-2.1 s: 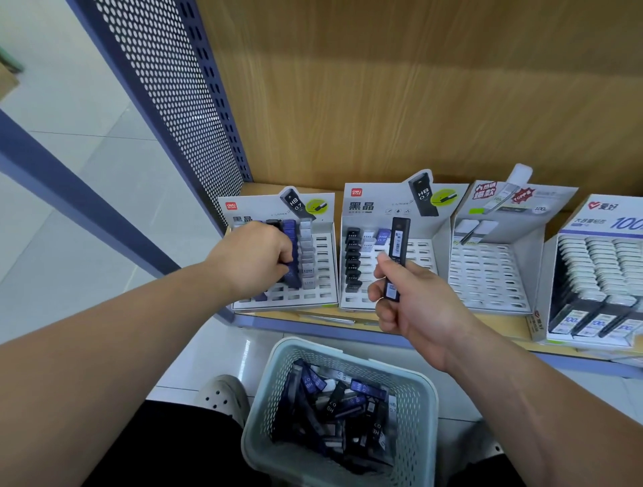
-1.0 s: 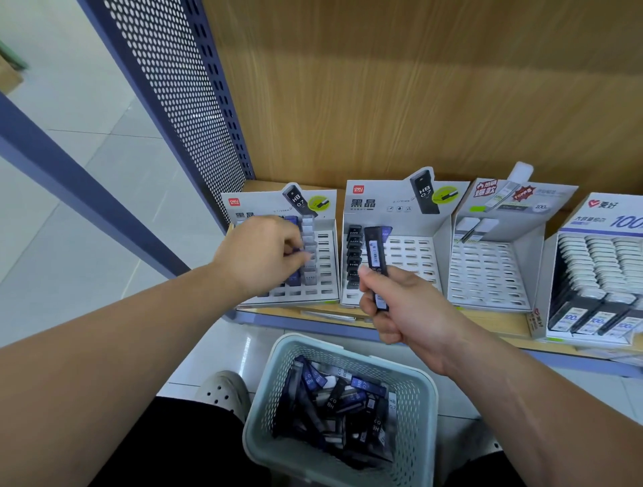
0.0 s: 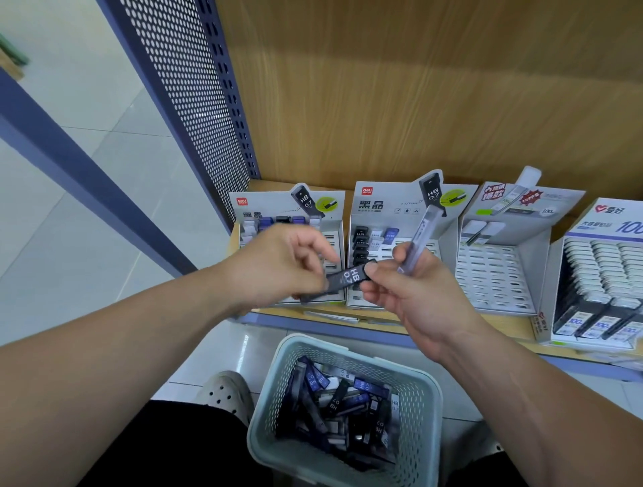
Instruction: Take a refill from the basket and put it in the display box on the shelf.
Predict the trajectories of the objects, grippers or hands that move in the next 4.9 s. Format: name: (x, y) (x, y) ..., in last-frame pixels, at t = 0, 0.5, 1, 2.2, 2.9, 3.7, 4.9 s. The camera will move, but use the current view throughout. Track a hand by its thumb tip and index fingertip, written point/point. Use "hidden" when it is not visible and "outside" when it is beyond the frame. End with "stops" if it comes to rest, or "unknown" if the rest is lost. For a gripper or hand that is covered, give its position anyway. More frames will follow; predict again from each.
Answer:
black lead refill case: (338, 281) (285, 295) (274, 278) (282, 277) stops
translucent pale lead refill case: (420, 240) (376, 266) (363, 278) (347, 284) (345, 324) (344, 358) (349, 354)
pale green plastic basket of refills: (346, 414) (346, 414) (346, 414) (346, 414) (346, 414) (338, 456) (333, 457)
left hand: (323, 288)/(336, 266) (291, 275)/(298, 263) (267, 268)/(271, 264) (272, 275)/(260, 236) (275, 280)/(259, 231) (268, 295)/(254, 277) (268, 384)/(266, 396)
right hand: (367, 271)/(393, 261) (363, 252)/(356, 284) (346, 275)/(335, 288) (362, 280)/(358, 274) (335, 299)/(329, 289) (372, 392)/(358, 389) (365, 364)/(364, 360)

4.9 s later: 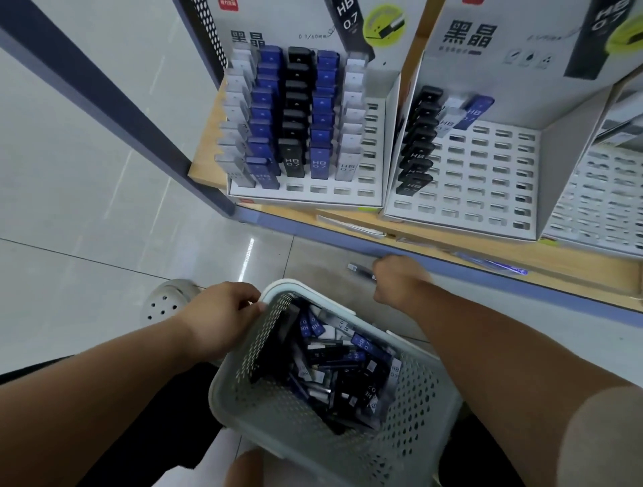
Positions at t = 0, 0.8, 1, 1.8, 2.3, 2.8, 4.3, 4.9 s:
translucent pale lead refill case: (366, 273) (375, 200) (353, 170) (347, 180) stops
pale green plastic basket of refills: (337, 387) (320, 347) (323, 333) (318, 327) (316, 322) (319, 318) (313, 334) (315, 335)
left hand: (265, 300)/(262, 314) (236, 270)/(223, 290) (237, 261)/(225, 284) (238, 258)/(232, 286) (239, 263)/(230, 288) (240, 262)/(238, 285) (241, 264)/(231, 288) (240, 263)/(231, 286)
right hand: (382, 287)/(383, 283) (378, 183)/(370, 174) (368, 167)/(358, 151) (348, 176)/(345, 161) (359, 356)/(342, 298) (361, 356)/(331, 299) (327, 384)/(323, 362) (315, 377)/(323, 363)

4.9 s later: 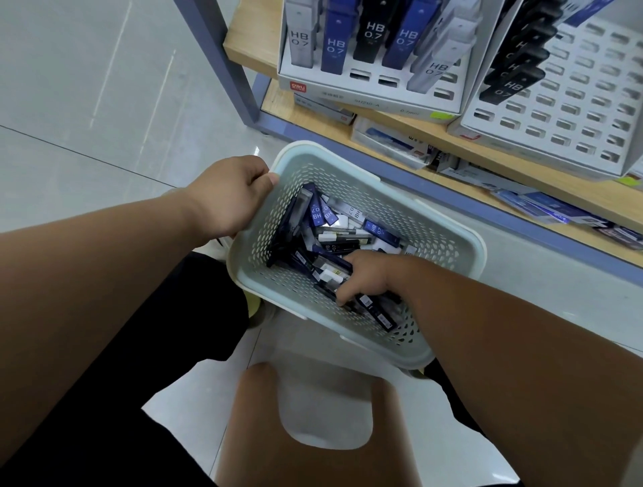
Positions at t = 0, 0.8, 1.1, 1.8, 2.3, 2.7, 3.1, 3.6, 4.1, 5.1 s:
bunch of lead refill cases: (354, 287) (346, 276) (365, 252) (386, 217) (388, 217) (388, 218) (414, 217) outside outside outside
translucent white lead refill case: hidden hidden hidden (336, 260) (341, 246) (345, 222) (372, 209) outside outside outside
black lead refill case: hidden hidden hidden (373, 168) (374, 178) (372, 194) (385, 199) outside outside outside
left hand: (275, 172)/(262, 196) (276, 171)/(261, 194) (276, 173)/(266, 197) (345, 242)/(348, 245) (338, 248)/(339, 252) (335, 221)/(335, 211) (370, 192)/(366, 187) outside outside outside
right hand: (335, 302)/(342, 290) (330, 295)/(338, 278) (338, 256)/(344, 236) (359, 187)/(364, 180) (359, 198)/(364, 189) (360, 213)/(368, 198) (378, 227)/(383, 192) outside outside outside

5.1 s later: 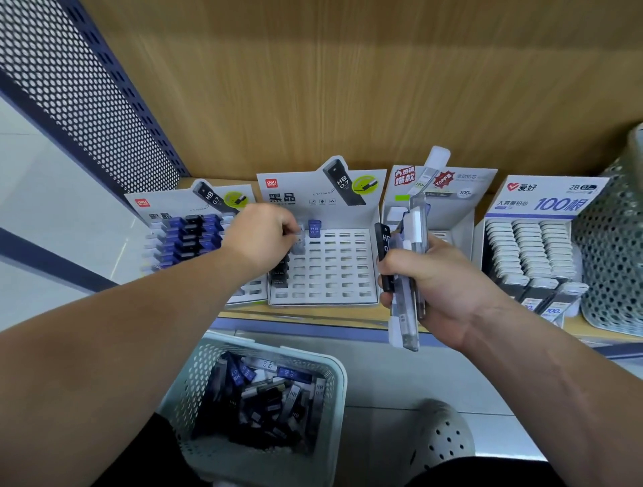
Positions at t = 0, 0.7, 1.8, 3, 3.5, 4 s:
bunch of lead refill cases: (405, 274) (391, 276) (364, 282) (381, 288) (385, 277) (373, 282)
black lead refill case: (385, 257) (367, 262) (297, 252) (281, 288) hidden hidden
left hand: (290, 231)/(296, 232) (315, 218)/(321, 224) (276, 245)/(276, 232) (272, 282)/(275, 283) (293, 284)/(292, 283) (356, 313)/(348, 293)
right hand: (377, 270)/(370, 247) (359, 276)/(358, 253) (326, 273)/(342, 254) (344, 277)/(361, 258) (352, 259)/(365, 249) (337, 250)/(351, 250)

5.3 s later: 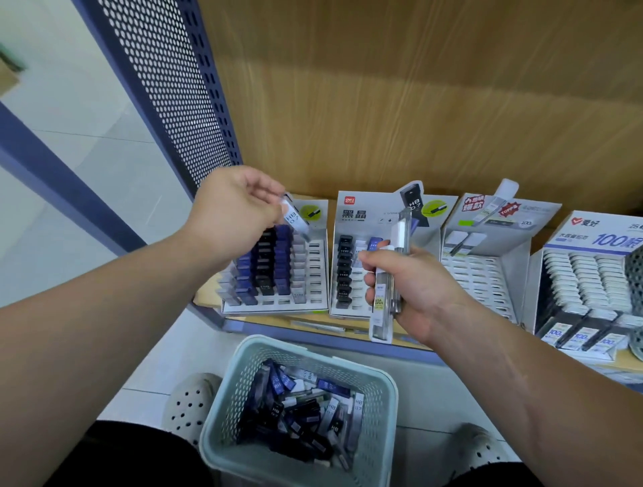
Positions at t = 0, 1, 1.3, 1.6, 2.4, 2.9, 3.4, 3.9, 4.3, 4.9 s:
bunch of lead refill cases: (390, 278) (417, 273) (413, 272) (424, 258) (465, 261) (521, 326) (634, 295) outside outside (640, 282)
translucent pale lead refill case: (294, 218) (311, 234) stops
clear white-capped lead case with yellow label: hidden hidden hidden hidden (414, 256) (466, 298) (533, 240) (496, 243) (491, 248) hidden
left hand: (283, 208)/(283, 197) (299, 221)/(308, 225) (301, 230)/(320, 229) (379, 241)/(363, 257) (396, 275)/(394, 276) (444, 290)/(441, 287) (508, 220)/(511, 215) (495, 232)/(493, 233) (484, 233)/(477, 239) (557, 248)/(537, 265)
right hand: (356, 256)/(371, 246) (382, 252)/(398, 244) (382, 250)/(398, 241) (398, 227)/(412, 226) (436, 236)/(447, 232) (494, 301)/(505, 292) (605, 278)/(606, 270) (623, 272)/(631, 267) (620, 272)/(626, 263) (626, 243)/(631, 248)

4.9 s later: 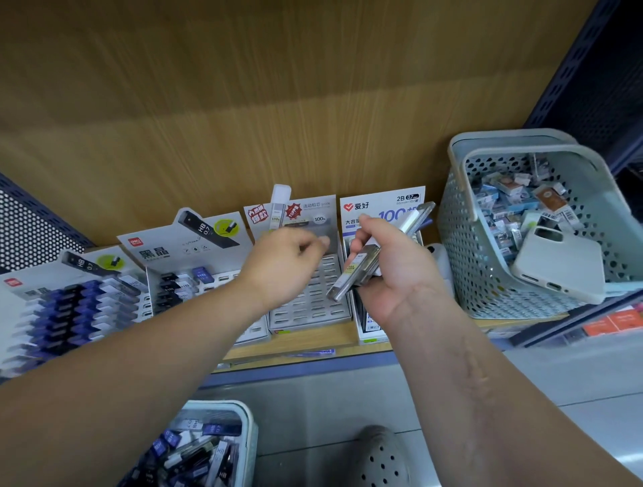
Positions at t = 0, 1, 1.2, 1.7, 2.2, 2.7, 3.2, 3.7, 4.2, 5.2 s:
bunch of lead refill cases: (376, 254) (340, 264) (369, 260) (386, 252) (384, 254) (360, 259) (311, 284) (304, 278) (338, 270) (316, 279)
clear white-capped lead case with yellow label: hidden (306, 299) (305, 276) (320, 243) (324, 247) hidden hidden hidden (316, 243) hidden
clear white-capped lead case with yellow label: hidden hidden hidden hidden hidden (355, 274) (305, 294) (277, 282) (265, 256) hidden
left hand: (323, 238)/(321, 257) (317, 265)/(319, 254) (301, 256)/(296, 242) (317, 239)/(317, 234) (316, 238)/(320, 240) (315, 237)/(332, 232) (294, 246)/(287, 253) (246, 257)/(253, 242) (255, 244)/(261, 242) (285, 227)/(293, 228)
right hand: (352, 221)/(360, 225) (310, 222)/(313, 238) (343, 225)/(343, 238) (366, 212)/(364, 226) (364, 217)/(364, 229) (321, 224)/(329, 238) (261, 268)/(273, 264) (268, 258)/(269, 254) (311, 245)/(313, 250) (275, 261)/(283, 262)

